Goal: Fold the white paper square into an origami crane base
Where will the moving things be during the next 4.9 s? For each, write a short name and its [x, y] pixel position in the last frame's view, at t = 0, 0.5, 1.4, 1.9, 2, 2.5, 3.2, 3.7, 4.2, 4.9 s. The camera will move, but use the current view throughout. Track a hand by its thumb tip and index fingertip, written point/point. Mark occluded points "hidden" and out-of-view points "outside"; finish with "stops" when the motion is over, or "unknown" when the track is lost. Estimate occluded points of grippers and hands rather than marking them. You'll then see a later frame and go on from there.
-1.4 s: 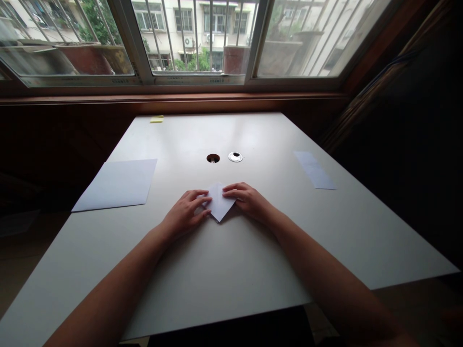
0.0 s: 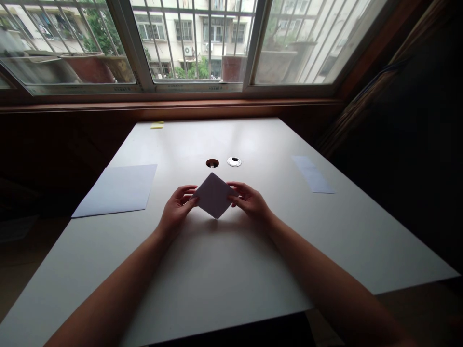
folded white paper square: [214, 196] [215, 195] [211, 193] [212, 192] [208, 189] [207, 186] [209, 186] [211, 197] [209, 196] [206, 196]
left hand: [199, 199]/[196, 189] [202, 203]/[195, 197] [199, 196]/[192, 202] [200, 195]/[193, 202] [197, 194]/[191, 201] [196, 192]/[192, 199] [203, 197]/[203, 195] [203, 199]/[193, 190] [196, 195]/[192, 198] [189, 192]/[185, 185]
right hand: [230, 198]/[227, 184] [232, 196]/[229, 183] [226, 204]/[226, 181] [223, 204]/[223, 191] [225, 202]/[225, 184] [221, 208]/[225, 191] [230, 201]/[229, 182] [226, 200]/[222, 191] [228, 199]/[225, 201] [231, 206]/[226, 206]

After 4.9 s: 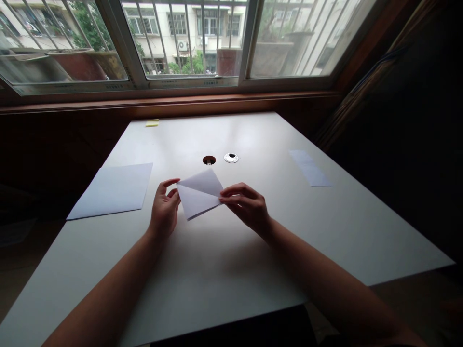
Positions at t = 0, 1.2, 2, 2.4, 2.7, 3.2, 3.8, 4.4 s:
folded white paper square: [200, 194] [200, 188] [208, 192] [211, 204] [209, 205] [209, 201] [222, 178] [207, 205]
left hand: [182, 190]/[179, 182] [197, 198]/[193, 184] [199, 202]/[190, 178] [202, 202]/[196, 181] [202, 202]/[194, 180] [196, 197]/[194, 186] [184, 187]/[189, 189] [196, 195]/[198, 199]
right hand: [226, 203]/[221, 203] [223, 193]/[221, 190] [224, 192]/[226, 178] [219, 202]/[216, 187] [219, 202]/[215, 187] [223, 191]/[218, 185] [240, 180]/[236, 173] [216, 207]/[209, 195]

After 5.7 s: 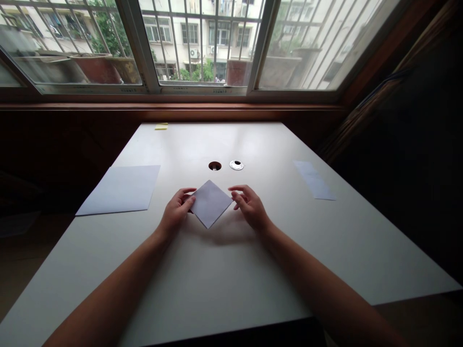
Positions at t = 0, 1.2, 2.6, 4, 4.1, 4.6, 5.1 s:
folded white paper square: [211, 203] [218, 209] [226, 211] [223, 204] [222, 203] [224, 207] [226, 213]
left hand: [197, 197]/[196, 190] [209, 219]/[216, 216] [219, 232]/[229, 228] [214, 224]/[220, 223] [215, 221]/[215, 221] [215, 217]/[214, 220] [221, 228]/[227, 224]
right hand: [234, 194]/[230, 192] [227, 220]/[222, 220] [230, 202]/[235, 207] [233, 205]/[233, 205] [232, 208]/[232, 209] [229, 204]/[232, 209] [229, 208]/[233, 211]

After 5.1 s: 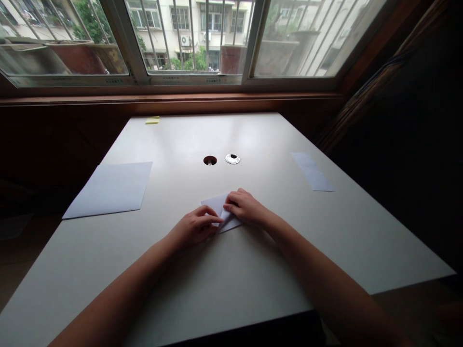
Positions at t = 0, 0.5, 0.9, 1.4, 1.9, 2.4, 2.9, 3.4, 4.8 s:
folded white paper square: [221, 211] [221, 212] [221, 212] [220, 209] [217, 205] [212, 200] stops
left hand: [216, 228]/[223, 223] [216, 233]/[224, 223] [216, 232]/[226, 226] [218, 236]/[230, 223] [215, 226]/[223, 213] [212, 222]/[219, 206] [208, 220]/[219, 214] [207, 222]/[225, 216] [208, 228]/[224, 222]
right hand: [225, 206]/[229, 209] [226, 208]/[229, 208] [226, 206]/[228, 207] [226, 200]/[228, 201] [227, 197]/[224, 195] [221, 203]/[215, 198] [221, 201]/[215, 196] stops

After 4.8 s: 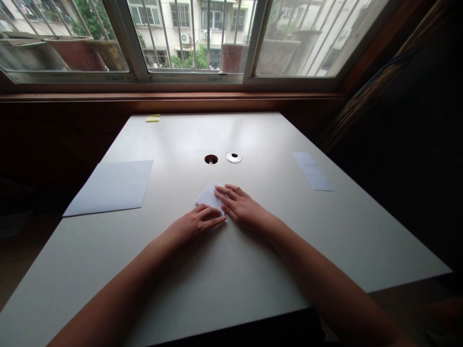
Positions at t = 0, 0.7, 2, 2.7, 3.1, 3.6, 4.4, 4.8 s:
left hand: [212, 225]/[227, 220] [211, 227]/[224, 226] [211, 226]/[225, 223] [210, 225]/[223, 225] [211, 226]/[226, 224] [213, 229]/[228, 225] [210, 232]/[222, 232] [205, 227]/[227, 224]
right hand: [224, 207]/[215, 193] [223, 206]/[216, 192] [221, 211]/[215, 193] [228, 199]/[224, 189] [229, 198]/[225, 193] [227, 197]/[228, 194] stops

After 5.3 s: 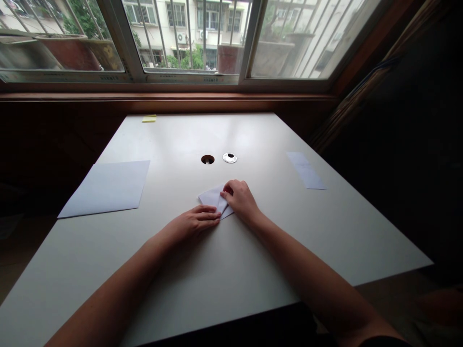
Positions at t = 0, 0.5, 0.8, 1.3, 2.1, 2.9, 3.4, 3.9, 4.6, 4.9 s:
folded white paper square: [218, 201] [209, 194] [209, 194] [209, 195] [208, 197] [208, 196] [210, 196] [210, 192] [206, 194] [206, 197]
left hand: [208, 227]/[223, 222] [206, 221]/[219, 213] [205, 222]/[218, 214] [204, 223]/[217, 216] [205, 225]/[217, 218] [202, 230]/[215, 231] [195, 213]/[210, 212] [204, 221]/[217, 216] [202, 217]/[209, 218] [203, 214]/[207, 208]
right hand: [223, 192]/[225, 193] [219, 195]/[223, 193] [216, 196]/[222, 195] [217, 184]/[223, 185] [218, 205]/[211, 197] [218, 193]/[213, 188] [217, 197]/[213, 187] [216, 198]/[215, 185] [221, 192]/[215, 190] [217, 201]/[212, 197]

